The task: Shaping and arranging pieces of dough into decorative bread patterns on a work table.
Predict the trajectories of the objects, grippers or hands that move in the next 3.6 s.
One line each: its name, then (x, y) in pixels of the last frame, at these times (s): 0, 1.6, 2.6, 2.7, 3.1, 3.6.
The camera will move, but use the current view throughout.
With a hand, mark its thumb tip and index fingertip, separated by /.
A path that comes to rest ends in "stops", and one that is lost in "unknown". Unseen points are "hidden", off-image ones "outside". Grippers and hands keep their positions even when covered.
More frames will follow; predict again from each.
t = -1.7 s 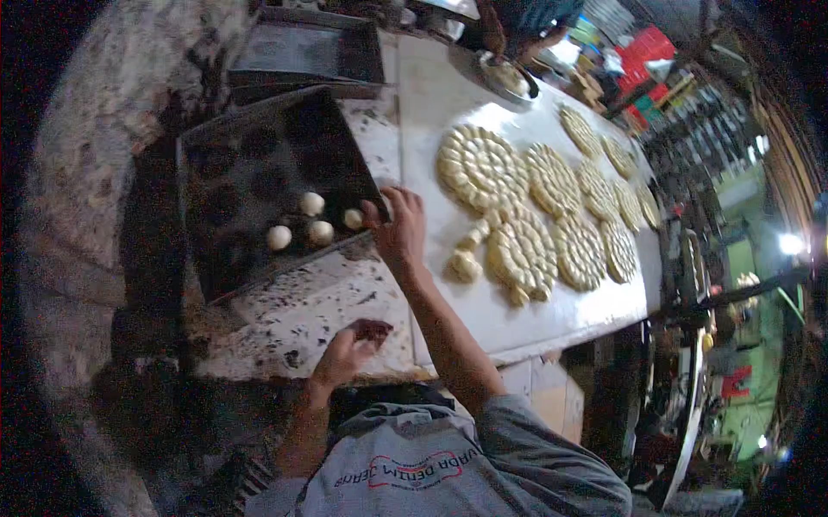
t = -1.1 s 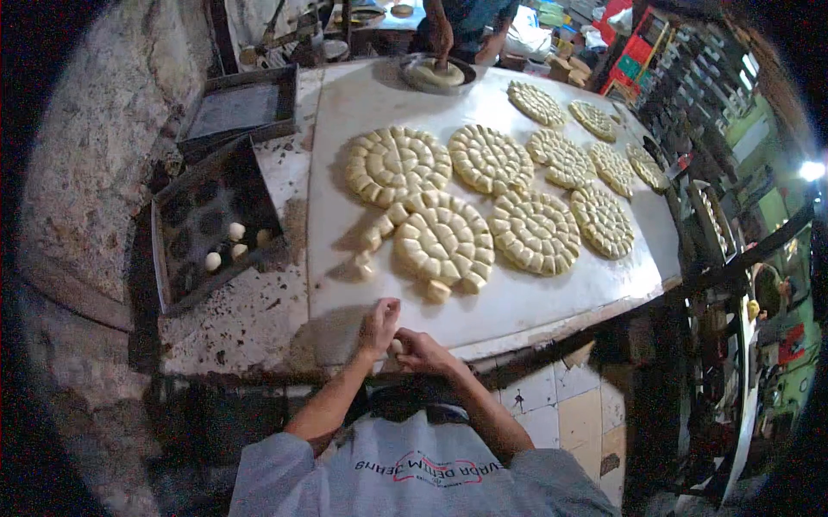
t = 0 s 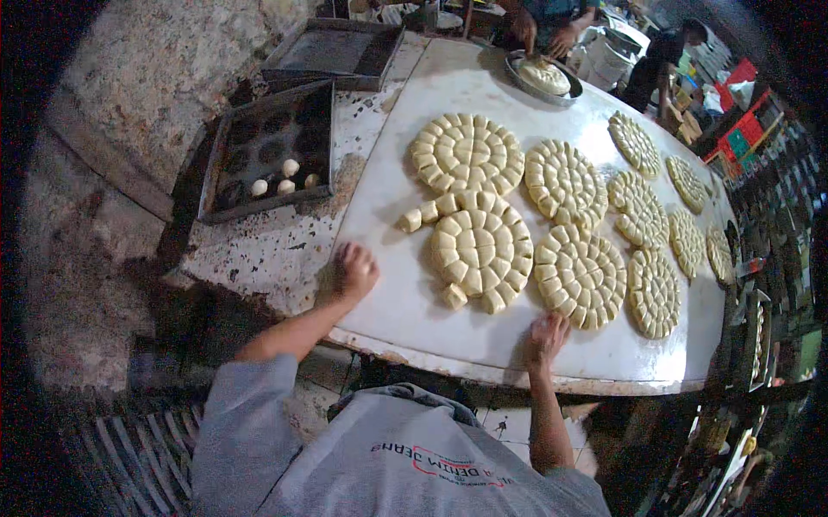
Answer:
dough ball: (354, 266) (294, 181) (279, 168) stops
dough ball: (546, 332) (374, 196) (330, 166) stops
dough ball: hidden hidden (430, 226) (368, 205) (407, 319) (390, 318)
dough ball: hidden hidden hidden hidden (448, 324) (543, 353)
left hand: (374, 263)/(369, 257) (276, 173)/(270, 162) (440, 233)/(433, 211) (420, 221)/(414, 209) (417, 312)/(411, 301) (403, 327)/(403, 316)
right hand: (539, 322)/(550, 315) (365, 189)/(377, 181) (483, 343)/(490, 339) (462, 337)/(469, 330) (439, 325)/(446, 315) (534, 339)/(536, 334)

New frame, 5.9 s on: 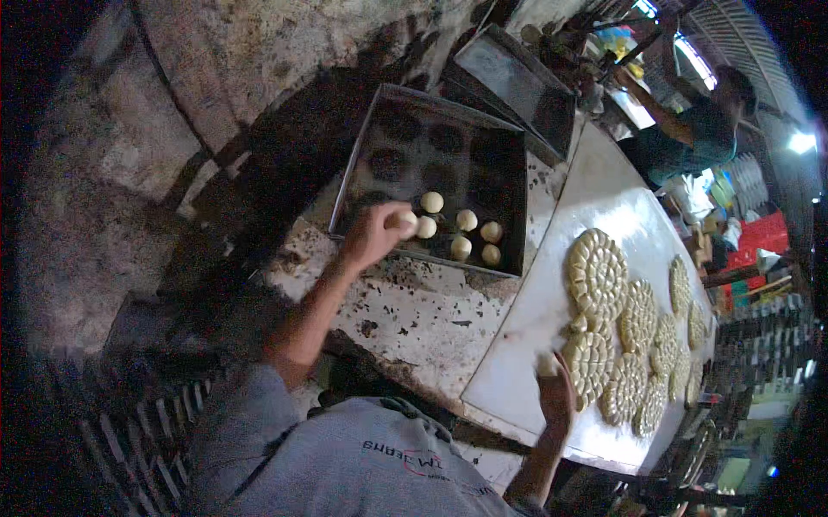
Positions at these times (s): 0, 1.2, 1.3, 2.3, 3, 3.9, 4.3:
dough ball: (547, 366) (438, 245) stops
dough ball: hidden (547, 402) (542, 405) (519, 409) (475, 348) (366, 232) (365, 224)
dough ball: hidden (568, 396) (570, 394) (564, 417) (581, 436) (470, 259) (366, 199)
left hand: (420, 233)/(417, 219) (546, 404)/(547, 394) (539, 408)/(540, 400) (525, 406)/(523, 403) (487, 348)/(489, 345) (358, 242)/(367, 223) (405, 366)/(410, 360)
right hand: (544, 371)/(554, 353) (564, 398)/(568, 401) (567, 395)/(572, 399) (560, 415)/(568, 413) (577, 428)/(582, 424) (475, 270)/(487, 240) (426, 265)/(446, 246)

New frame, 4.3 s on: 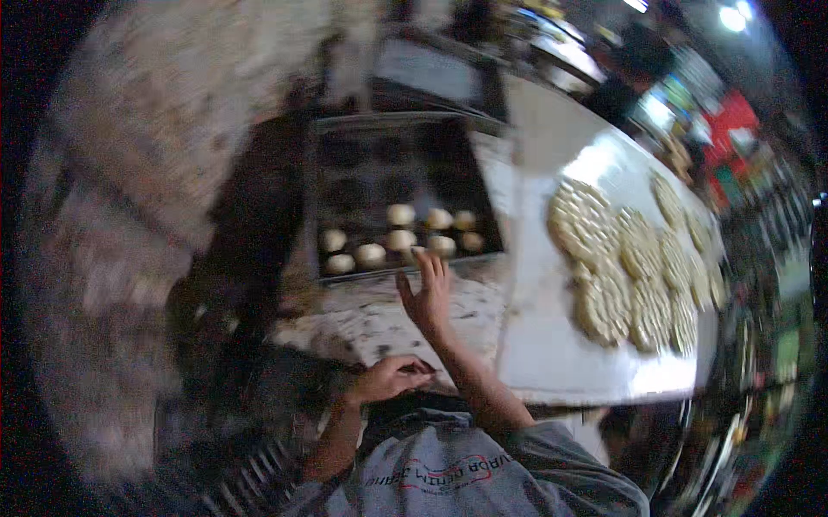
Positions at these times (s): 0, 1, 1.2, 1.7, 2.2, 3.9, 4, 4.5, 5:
dough ball: hidden (565, 252) (567, 257) (539, 380) (508, 358) (359, 223) (359, 228) (377, 209) (377, 209)
dough ball: hidden hidden hidden (535, 377) (607, 390) (532, 292) (465, 238) (358, 221) (358, 221)
left hand: (426, 376)/(430, 369) (575, 257)/(566, 239) (580, 272)/(577, 258) (538, 385)/(536, 372) (518, 363)/(520, 353) (363, 231)/(359, 205) (355, 238)/(345, 206) (479, 365)/(478, 355) (563, 343)/(559, 342)
right hand: (410, 275)/(421, 250) (594, 374)/(598, 370) (593, 374)/(597, 370) (558, 373)/(547, 364) (603, 382)/(611, 379) (529, 304)/(529, 282) (468, 247)/(472, 217) (530, 323)/(537, 318) (611, 328)/(613, 332)

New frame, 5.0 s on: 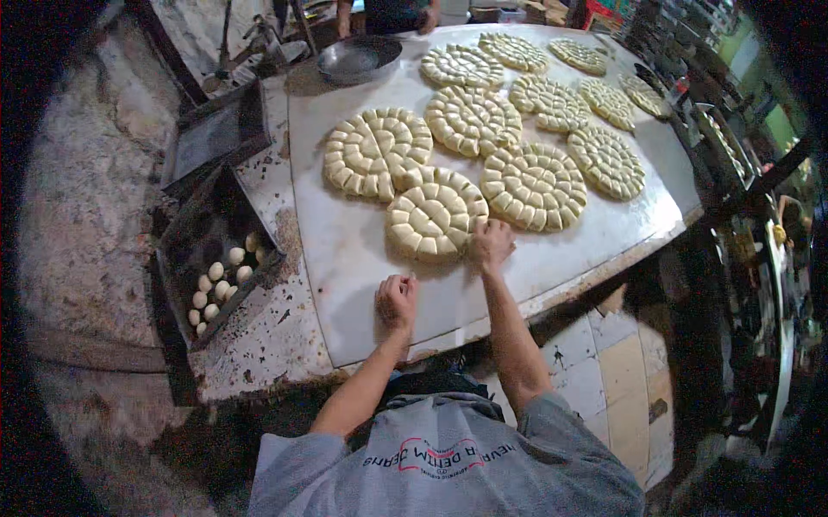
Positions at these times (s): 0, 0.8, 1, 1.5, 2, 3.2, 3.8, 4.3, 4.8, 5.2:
dough ball: hidden (384, 323) (351, 288) (338, 293) (332, 295) (227, 277) stops
dough ball: (481, 235) (516, 283) (521, 261) (530, 261) (534, 255) (237, 237) stops
dough ball: hidden hidden hidden hidden hidden hidden hidden hidden (433, 341) (346, 309)
dough ball: hidden hidden hidden hidden hidden hidden (460, 192) (516, 300) (469, 335) (523, 275)
left hand: (413, 283)/(408, 284) (399, 323)/(393, 314) (375, 277)/(366, 275) (357, 280)/(353, 281) (347, 285)/(342, 285) (343, 339)/(344, 335) (391, 289)/(389, 294) (403, 290)/(399, 285) (434, 343)/(437, 333) (377, 304)/(363, 298)
right hand: (484, 226)/(495, 228) (510, 282)/(518, 271) (502, 258)/(513, 248) (513, 255)/(519, 247) (520, 248)/(523, 241) (389, 262)/(394, 254) (456, 194)/(469, 188) (514, 298)/(518, 292) (472, 342)/(467, 329) (507, 274)/(511, 260)

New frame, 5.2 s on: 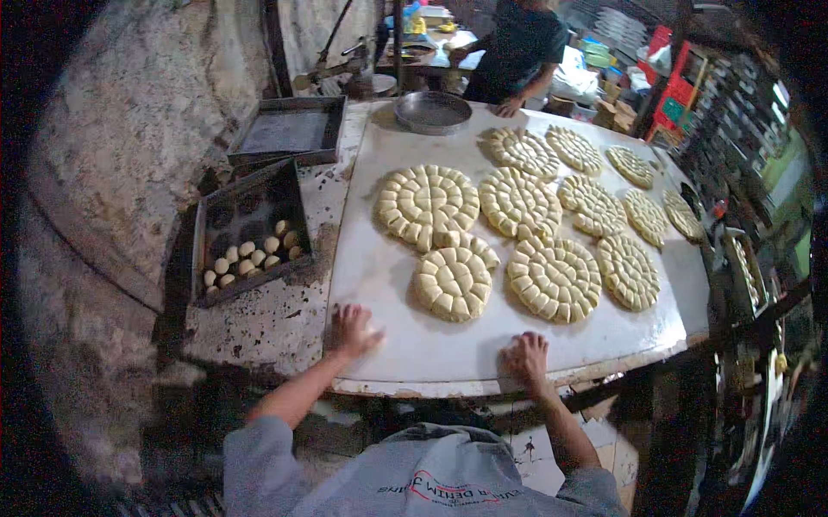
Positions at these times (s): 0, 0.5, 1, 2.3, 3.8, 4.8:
dough ball: (352, 328) (357, 327) (347, 326) (213, 254) stops
dough ball: (523, 353) (533, 338) (534, 343) hidden (337, 262) (224, 240)
left hand: (381, 334)/(371, 324) (383, 327)/(376, 321) (368, 325)/(364, 322) (222, 308)/(230, 300) (287, 349)/(294, 345) (405, 326)/(405, 326)
right hand: (509, 348)/(516, 336) (522, 332)/(528, 323) (521, 335)/(525, 326) (278, 302)/(283, 288) (370, 269)/(378, 248) (494, 244)/(499, 241)

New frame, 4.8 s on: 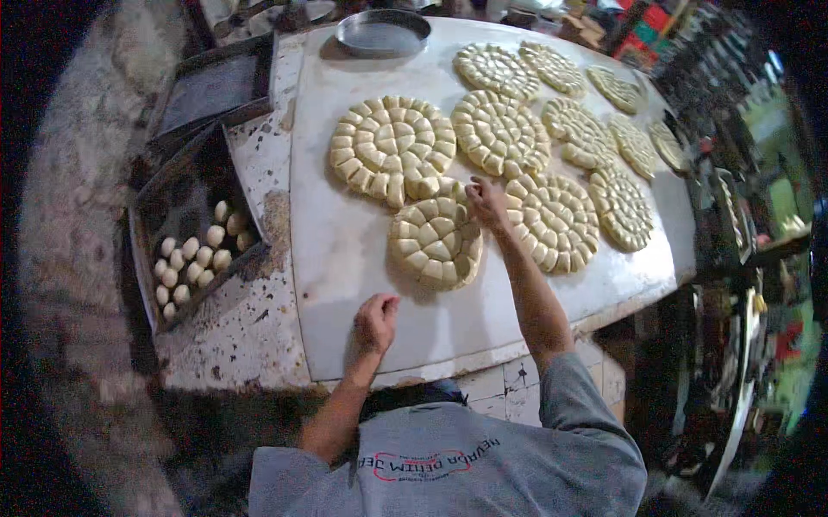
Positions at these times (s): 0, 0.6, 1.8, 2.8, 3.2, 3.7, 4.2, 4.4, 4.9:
dough ball: hidden hidden (327, 314) (192, 216) (192, 226) stops
dough ball: (475, 191) (521, 314) (516, 280) (359, 297) (208, 218) stops
left hand: (392, 299)/(392, 298) (405, 314)/(413, 306) (351, 296)/(346, 297) (207, 216)/(205, 218) (236, 311)/(239, 303) (432, 210)/(425, 203) (436, 199)/(432, 181) (434, 197)/(434, 176) (470, 158)/(469, 142)
right hand: (480, 184)/(484, 179) (517, 306)/(515, 302) (507, 274)/(514, 267) (388, 301)/(384, 285) (239, 214)/(240, 203) (516, 305)/(518, 300) (494, 306)/(497, 303) (490, 307)/(494, 303) (510, 298)/(500, 291)

